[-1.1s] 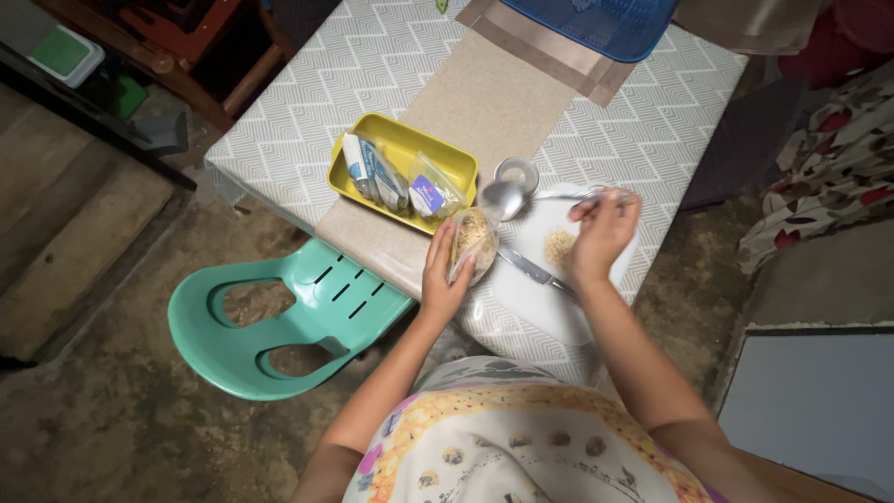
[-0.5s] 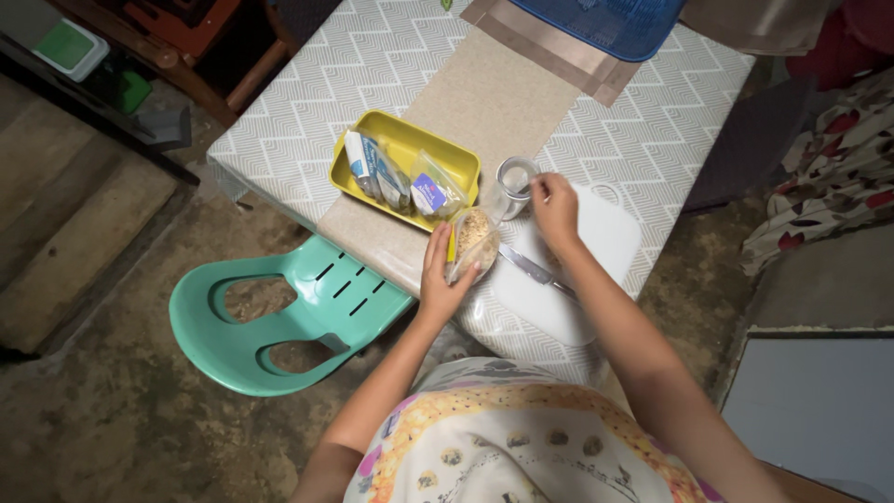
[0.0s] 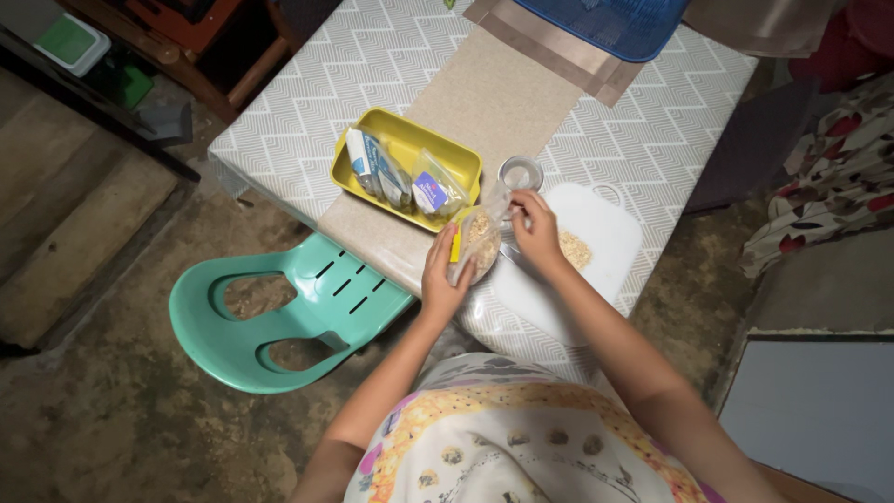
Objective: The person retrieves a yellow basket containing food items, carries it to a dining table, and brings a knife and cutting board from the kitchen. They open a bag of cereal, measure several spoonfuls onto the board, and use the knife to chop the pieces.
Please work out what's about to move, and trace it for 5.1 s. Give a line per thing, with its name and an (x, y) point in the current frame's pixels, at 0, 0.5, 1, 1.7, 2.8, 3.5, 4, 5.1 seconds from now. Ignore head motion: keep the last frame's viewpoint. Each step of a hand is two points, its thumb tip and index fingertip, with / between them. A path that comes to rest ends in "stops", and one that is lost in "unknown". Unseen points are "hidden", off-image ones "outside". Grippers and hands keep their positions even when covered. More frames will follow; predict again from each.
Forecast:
clear plastic bag of cereal: (478, 238) (475, 245) (469, 240) (465, 242) (466, 248) (463, 243) (462, 245) (428, 251)
kitchen knife: (527, 267) hidden hidden hidden hidden hidden hidden (560, 302)
left hand: (472, 259)/(450, 225) (459, 260)/(457, 235) (451, 265)/(442, 240) (434, 274)/(434, 233) (462, 188)/(457, 189) (436, 250)/(435, 250) (427, 275)/(427, 278) (521, 339)/(536, 342)
right hand: (516, 210)/(510, 199) (481, 214)/(476, 206) (474, 195)/(477, 194) (467, 192)/(473, 187) (467, 184)/(468, 185) (467, 184)/(469, 186) (466, 183)/(469, 186) (570, 318)/(562, 306)

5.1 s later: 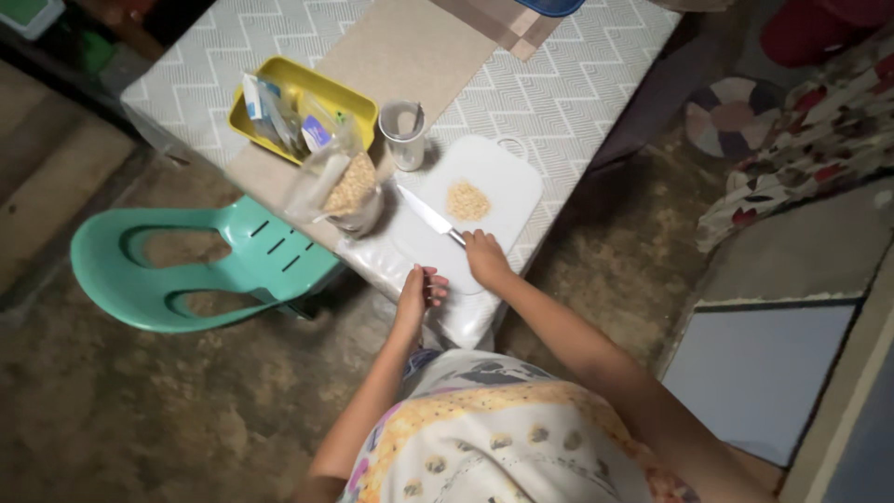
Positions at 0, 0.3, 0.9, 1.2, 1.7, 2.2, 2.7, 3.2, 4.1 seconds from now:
kitchen knife: (437, 222) (441, 228) (491, 207) (500, 205) (504, 183) (504, 185) (495, 178) (501, 174) (498, 193)
left hand: (416, 268)/(435, 273) (410, 295)/(429, 298) (425, 260)/(428, 261) (443, 250)/(444, 251) (477, 237)/(469, 227) (488, 209)/(465, 190) (490, 211)/(470, 192) (488, 204)/(465, 185) (469, 228)/(438, 216)
right hand: (474, 251)/(467, 240) (474, 254)/(470, 246) (511, 232)/(512, 222) (526, 225)/(527, 212) (536, 193)/(524, 183) (534, 188)/(522, 183) (527, 183)/(516, 177) (528, 180)/(518, 176) (531, 189)/(518, 187)

